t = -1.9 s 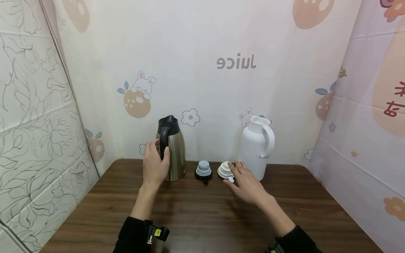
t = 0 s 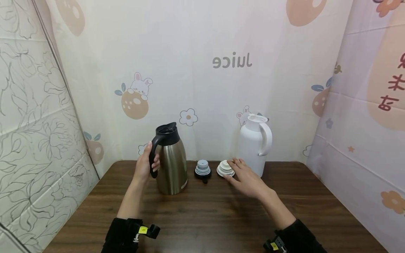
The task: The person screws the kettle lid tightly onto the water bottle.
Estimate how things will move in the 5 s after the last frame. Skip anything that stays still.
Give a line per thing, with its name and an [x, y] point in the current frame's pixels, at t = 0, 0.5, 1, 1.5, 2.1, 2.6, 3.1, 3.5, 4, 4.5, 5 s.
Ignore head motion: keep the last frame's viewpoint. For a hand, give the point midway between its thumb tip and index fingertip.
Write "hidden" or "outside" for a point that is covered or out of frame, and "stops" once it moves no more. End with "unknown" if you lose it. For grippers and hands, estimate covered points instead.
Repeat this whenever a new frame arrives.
stainless steel thermos jug with black handle: [171, 160] [172, 164] [172, 168] [173, 172] [175, 175] [177, 178] [179, 184] [180, 186] [180, 188] [179, 188] [176, 190]
left hand: [157, 152] [154, 156] [152, 158] [151, 160] [150, 163] [150, 165] [149, 167] [149, 169] [148, 169] [148, 169] [143, 169]
right hand: [233, 170] [234, 169] [232, 168] [227, 172] [217, 173] [213, 170] [207, 168] [205, 167] [202, 166] [201, 168] [197, 170]

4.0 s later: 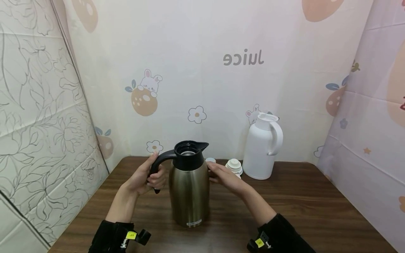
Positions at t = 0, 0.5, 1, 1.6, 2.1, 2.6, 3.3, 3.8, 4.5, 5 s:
black lid with gray stopper: [211, 163] [211, 163] [211, 163] [211, 163] [211, 163] [211, 163] [209, 167] [209, 170] [213, 180] [221, 191]
right hand: [211, 164] [210, 166] [206, 169] [204, 168] [213, 160] [213, 157] [210, 163] [212, 166] [215, 178] [222, 189]

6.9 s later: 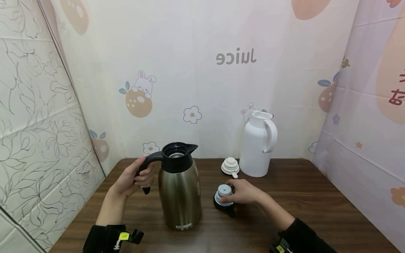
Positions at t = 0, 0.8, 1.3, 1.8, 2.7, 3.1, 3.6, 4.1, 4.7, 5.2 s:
black lid with gray stopper: [224, 197] [224, 196] [225, 191] [228, 187] [230, 185] [230, 184] [229, 181] [228, 182] [231, 182] [233, 180]
right hand: [229, 195] [228, 192] [228, 188] [231, 186] [231, 184] [232, 185] [234, 178] [235, 172] stops

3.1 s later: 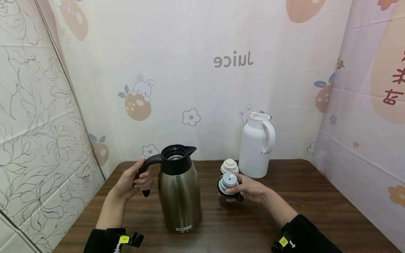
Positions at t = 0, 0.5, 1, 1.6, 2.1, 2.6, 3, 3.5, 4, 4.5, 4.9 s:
black lid with gray stopper: [229, 186] [228, 183] [227, 183] [230, 183] [232, 181] [235, 176] [237, 167] [236, 153] [230, 143] [219, 139] [207, 135]
right hand: [231, 186] [233, 179] [234, 173] [233, 176] [234, 175] [237, 166] [241, 156] [240, 142] [233, 131] [219, 128] [205, 125]

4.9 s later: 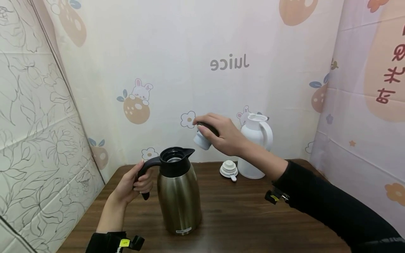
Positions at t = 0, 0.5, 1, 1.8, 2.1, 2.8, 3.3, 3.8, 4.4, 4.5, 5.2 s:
black lid with gray stopper: [204, 136] [187, 141] [178, 144] [171, 151] [171, 153] stops
right hand: [202, 126] [181, 133] [170, 139] [165, 150] [164, 154] [163, 156] [162, 157] [162, 156] [168, 156] [169, 156] [161, 152]

